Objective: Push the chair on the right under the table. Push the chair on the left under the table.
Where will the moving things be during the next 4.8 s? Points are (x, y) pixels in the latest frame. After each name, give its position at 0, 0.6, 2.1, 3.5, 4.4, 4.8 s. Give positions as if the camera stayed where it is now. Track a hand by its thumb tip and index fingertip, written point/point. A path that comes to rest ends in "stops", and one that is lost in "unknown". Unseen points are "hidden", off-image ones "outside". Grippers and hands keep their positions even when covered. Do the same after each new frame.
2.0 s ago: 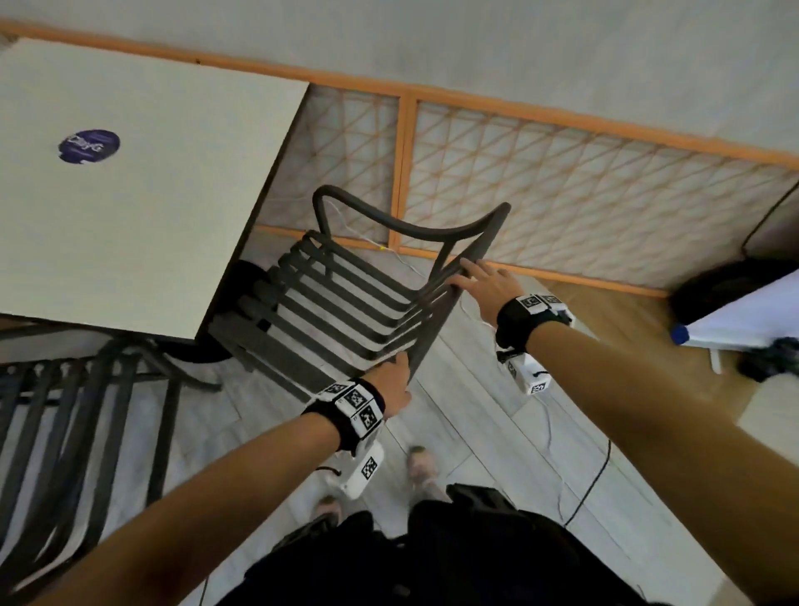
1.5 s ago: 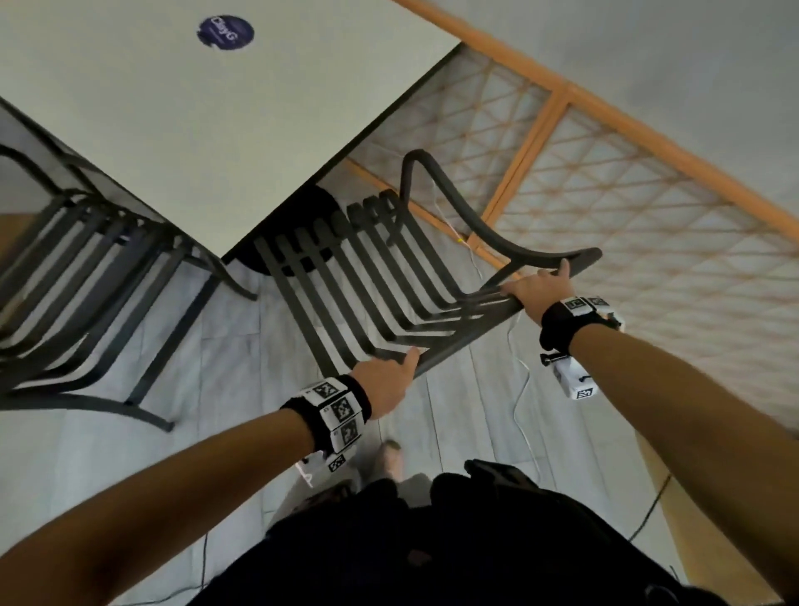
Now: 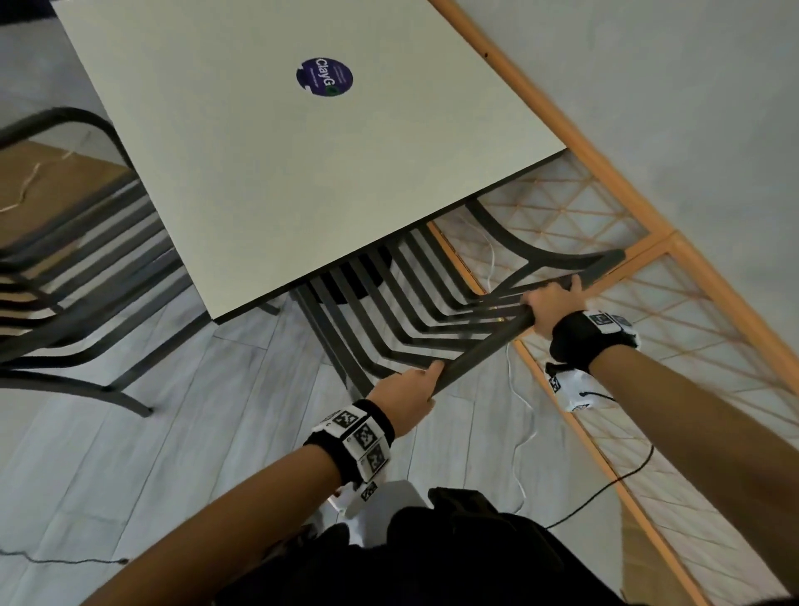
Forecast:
dark slatted armchair: (431, 306) (389, 338) stops
dark slatted armchair: (87, 281) (87, 281) outside (10, 218) outside outside
left hand: (434, 394)/(443, 364) (74, 565)/(102, 554) outside outside unknown
right hand: (534, 313)/(527, 320) (207, 322)/(186, 319) outside outside unknown

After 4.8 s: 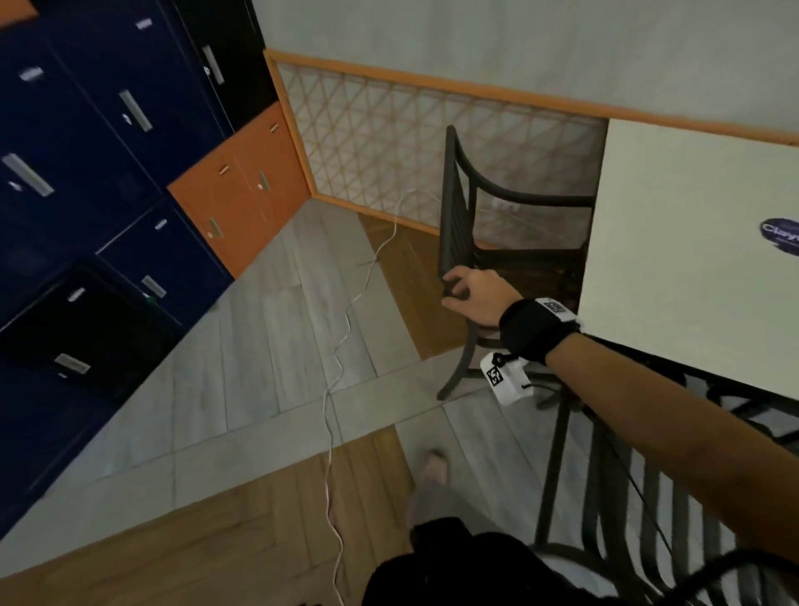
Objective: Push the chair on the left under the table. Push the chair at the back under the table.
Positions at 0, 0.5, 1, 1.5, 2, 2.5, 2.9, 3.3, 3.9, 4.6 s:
dark slatted armchair: (499, 244) (496, 224) (491, 201) (494, 181) (515, 173) (525, 172) (523, 192) (520, 205) (527, 202) (529, 201)

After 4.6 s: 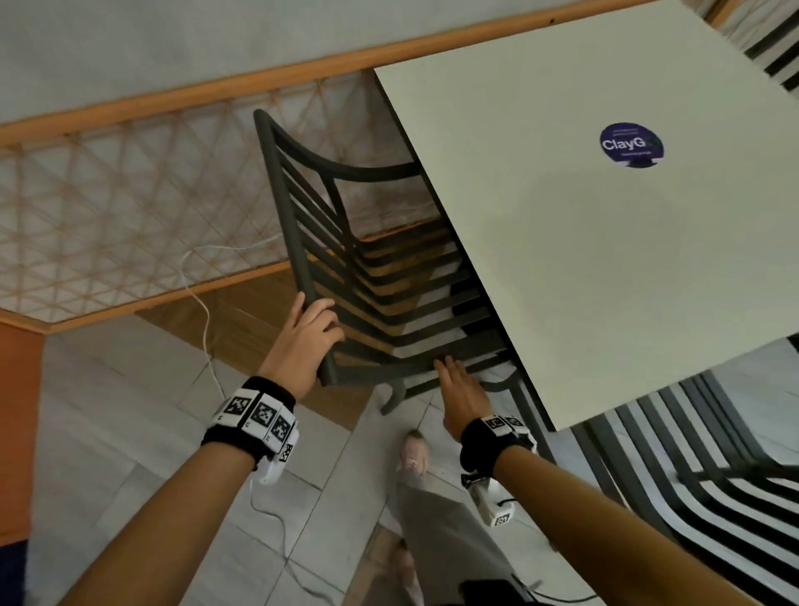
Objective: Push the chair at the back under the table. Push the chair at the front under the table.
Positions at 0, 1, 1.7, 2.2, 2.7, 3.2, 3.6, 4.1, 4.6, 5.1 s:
dark slatted armchair: (778, 52) (778, 52) (778, 52) (778, 52) (778, 52) (778, 52) (778, 52) (778, 52) outside outside
dark slatted armchair: (693, 475) outside (765, 513) (753, 525) (753, 526) (703, 434) stops
dark slatted armchair: (375, 269) (407, 310) (407, 310) (407, 310) (407, 310) (407, 310) (407, 310) (407, 310) hidden hidden
left hand: (318, 356)/(341, 339) (759, 576)/(710, 540) (686, 528)/(634, 519) (664, 539)/(630, 515) (684, 558)/(643, 532) outside/(759, 472) outside outside outside outside
right hand: (459, 406)/(438, 356) outside outside outside outside outside outside outside outside outside

